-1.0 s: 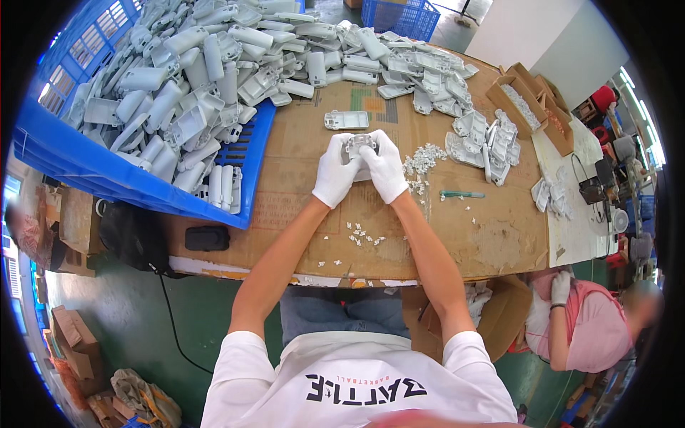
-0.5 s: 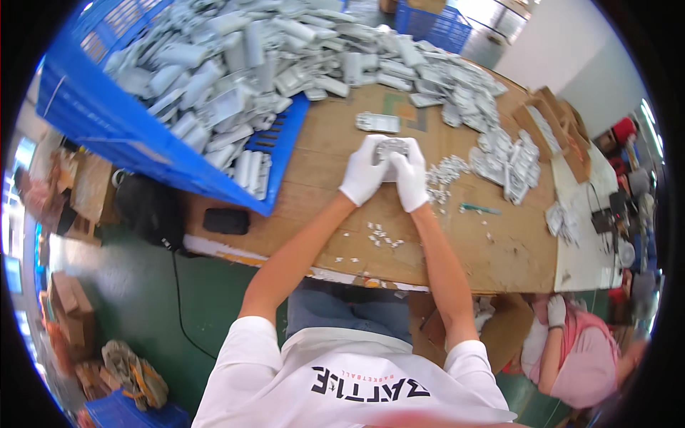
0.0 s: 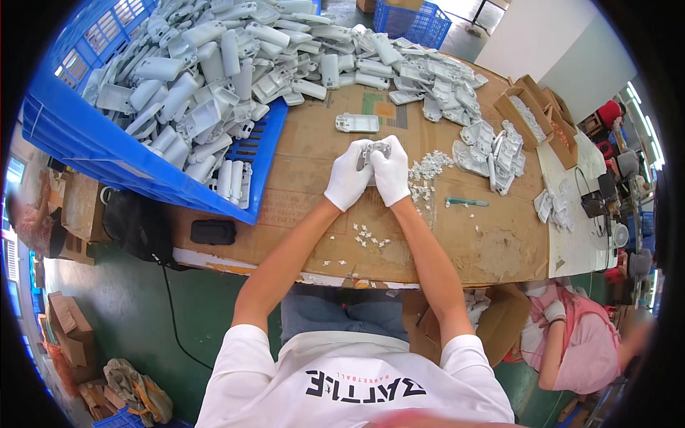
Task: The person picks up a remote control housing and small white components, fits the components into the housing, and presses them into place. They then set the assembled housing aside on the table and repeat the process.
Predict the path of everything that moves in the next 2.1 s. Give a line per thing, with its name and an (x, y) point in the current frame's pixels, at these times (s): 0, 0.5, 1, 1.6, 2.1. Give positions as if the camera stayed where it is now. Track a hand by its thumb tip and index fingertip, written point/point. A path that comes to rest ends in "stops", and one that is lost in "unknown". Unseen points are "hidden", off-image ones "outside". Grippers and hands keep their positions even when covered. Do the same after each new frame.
white remote control housing: (374, 154) (358, 155) (470, 173) (537, 192) (568, 204)
left hand: (371, 162)/(369, 144) (362, 154)/(362, 143) (419, 171)/(427, 159) (371, 141)/(363, 138) (355, 141)/(361, 122)
right hand: (373, 153)/(375, 151) (365, 185)/(359, 165) (431, 188)/(437, 182) (557, 199)/(559, 198) (449, 175)/(449, 175)

